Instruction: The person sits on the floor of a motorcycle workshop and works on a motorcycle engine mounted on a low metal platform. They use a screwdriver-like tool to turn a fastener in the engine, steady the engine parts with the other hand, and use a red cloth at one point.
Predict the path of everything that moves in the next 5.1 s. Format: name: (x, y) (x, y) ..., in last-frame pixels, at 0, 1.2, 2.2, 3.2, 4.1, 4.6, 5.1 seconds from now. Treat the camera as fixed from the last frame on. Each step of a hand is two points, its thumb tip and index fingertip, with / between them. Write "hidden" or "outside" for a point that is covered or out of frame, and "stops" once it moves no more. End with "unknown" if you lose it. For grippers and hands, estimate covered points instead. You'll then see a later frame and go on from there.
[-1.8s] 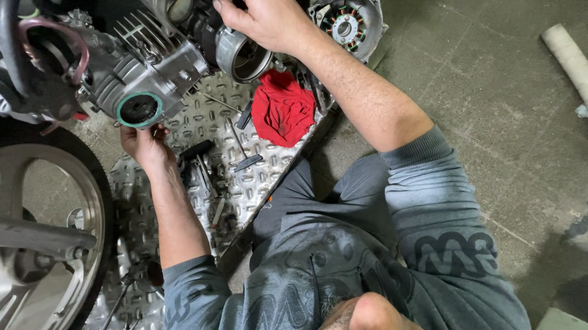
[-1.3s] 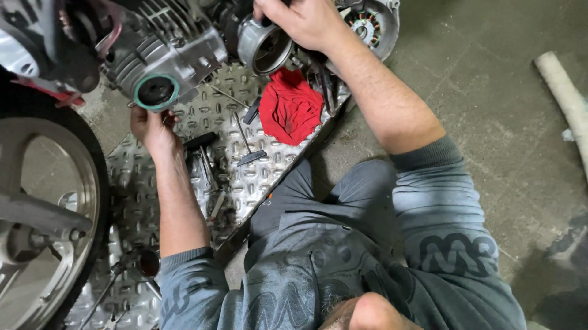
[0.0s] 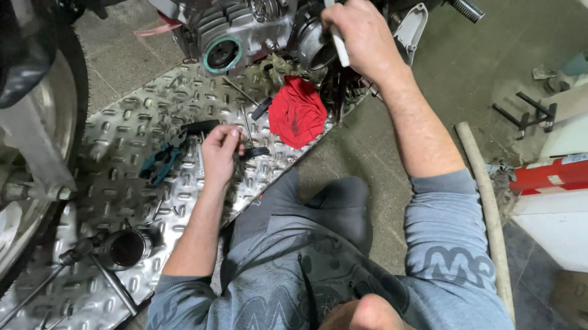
red cloth: (297, 113) (297, 113) (297, 113) (297, 113) (297, 113) (296, 114) (309, 114)
white marker pen: (338, 39) (329, 41) (323, 39) (315, 35) (260, 174) hidden hidden
left hand: (235, 131)/(239, 133) (254, 162)/(257, 162) (256, 165)/(260, 165) (257, 166)/(262, 167) (266, 173)/(271, 167) (274, 166)/(272, 163) (277, 167)/(273, 164)
right hand: (336, 32)/(331, 25) (332, 35)/(326, 25) (322, 38)/(316, 30) (319, 35)/(310, 27) (270, 182)/(271, 169) (308, 130)/(315, 126) (335, 102)/(333, 96)

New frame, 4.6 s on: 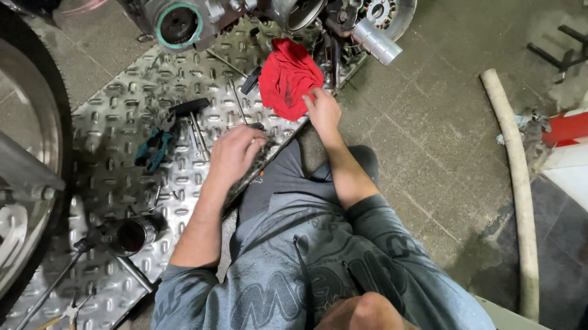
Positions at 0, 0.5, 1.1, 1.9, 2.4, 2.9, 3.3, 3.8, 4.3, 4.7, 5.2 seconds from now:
red cloth: (289, 80) (298, 79) (295, 64) (291, 53) (288, 51) (288, 49) (286, 44) (291, 58) (282, 90) stops
round metal flywheel rotor: (301, 11) (301, 11) (301, 11) (301, 11) (301, 11) (301, 11) (301, 11) (301, 11) (301, 11) (301, 11) outside
left hand: (261, 141)/(259, 138) (265, 142)/(260, 139) (258, 144)/(256, 141) (257, 147)/(256, 144) (257, 148)/(255, 145) (259, 149)/(257, 145) (260, 149)/(259, 145) (259, 149)/(258, 145) (260, 151)/(258, 147) (262, 150)/(259, 147) (265, 154)/(262, 150)
right hand: (304, 96)/(312, 91) (326, 62)/(324, 56) (306, 6)/outside (307, 2)/outside (308, 7)/outside (303, 0)/outside (302, 1)/outside (310, 13)/outside (290, 78)/(299, 52) (287, 30)/outside (286, 23)/outside

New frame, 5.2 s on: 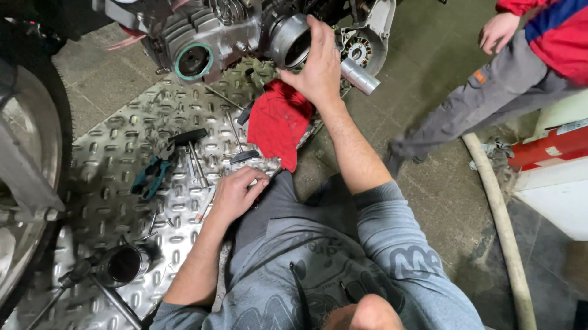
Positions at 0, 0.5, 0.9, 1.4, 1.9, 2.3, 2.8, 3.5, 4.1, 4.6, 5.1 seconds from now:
round metal flywheel rotor: (290, 42) (294, 35) (300, 34) (305, 33) (302, 35) (300, 38) (303, 37) (299, 36) (296, 32) (297, 33) (289, 42)
left hand: (266, 182)/(263, 179) (272, 188)/(268, 185) (271, 193)/(266, 186) (272, 188)/(268, 182) (272, 183)/(273, 177) (275, 184)/(272, 178) (278, 188)/(274, 182) (281, 194)/(275, 187) (269, 202)/(263, 197) (262, 197)/(256, 190) (229, 181)/(233, 175)
right hand: (283, 69)/(313, 15) (277, 60)/(322, 16) (281, 59)/(327, 14) (282, 61)/(332, 14) (279, 64)/(329, 16) (278, 65)/(327, 20) (280, 65)/(330, 20) (274, 58)/(325, 22) (274, 62)/(325, 20) (275, 63)/(325, 22) (279, 75)/(319, 31)

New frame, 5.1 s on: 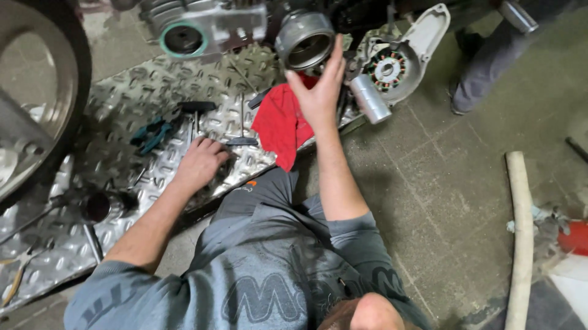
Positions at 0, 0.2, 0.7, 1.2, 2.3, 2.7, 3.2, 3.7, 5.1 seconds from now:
T-handle socket wrench with black grip: (242, 125) (242, 125) (242, 125) (243, 127) (244, 128) (226, 101) (220, 88) stops
round metal flywheel rotor: (305, 41) (306, 47) (306, 47) (306, 47) (306, 47) (305, 51) (297, 47) (243, 53) (310, 47)
left hand: (218, 162)/(225, 157) (217, 161)/(224, 157) (215, 160)/(221, 155) (214, 167)/(220, 160) (263, 143)/(263, 130) (314, 73)/(314, 70) (297, 69)/(295, 75) (262, 96)/(250, 106) (314, 68)/(315, 73)
right hand: (288, 74)/(342, 37) (290, 75)/(342, 38) (294, 90)/(323, 64) (250, 145)/(249, 139) (249, 154)/(255, 142) (232, 130)/(229, 137) (222, 114)/(223, 123) (238, 99)/(228, 111) (188, 116)/(202, 120)

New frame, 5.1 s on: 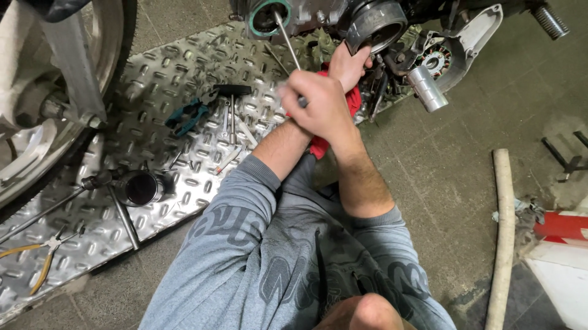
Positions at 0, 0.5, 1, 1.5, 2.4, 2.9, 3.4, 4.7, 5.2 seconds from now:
T-handle socket wrench with black grip: (292, 55) (292, 66) (293, 63) (290, 62) (286, 64) (286, 59) (285, 56) (280, 60) (289, 68)
left hand: (367, 47)/(365, 53) (367, 46)/(366, 53) (369, 46)/(368, 55) (367, 47)/(367, 56) (366, 48)/(365, 55) (367, 46)/(365, 54) (311, 73)/(307, 89) (366, 48)/(365, 55) (367, 47)/(365, 54)
right hand: (287, 83)/(297, 88) (311, 82)/(308, 97) (330, 70)/(318, 89) (342, 72)/(320, 89) (274, 114)/(286, 109) (320, 73)/(308, 89) (340, 62)/(319, 81) (263, 106)/(275, 98) (299, 89)/(297, 96)

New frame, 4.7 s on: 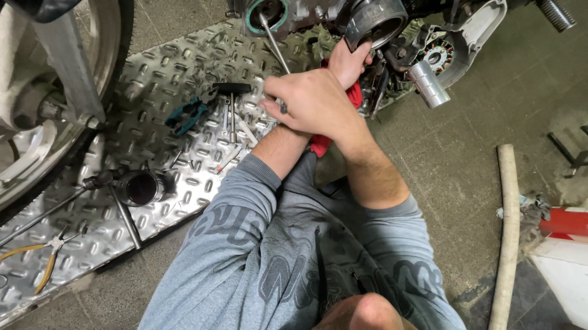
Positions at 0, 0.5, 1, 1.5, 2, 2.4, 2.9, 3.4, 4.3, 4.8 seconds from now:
T-handle socket wrench with black grip: (279, 55) (289, 64) (290, 58) (289, 54) (296, 49) (290, 57) (313, 63) (308, 63) (308, 61) (289, 51)
right hand: (263, 103)/(275, 94) (299, 85)/(297, 92) (328, 64)/(314, 79) (295, 88)/(291, 94) (332, 61)/(315, 80) (280, 105)/(284, 101) (309, 101)/(309, 104) (302, 101)/(303, 103) (303, 102)/(304, 104) (278, 97)/(285, 94)

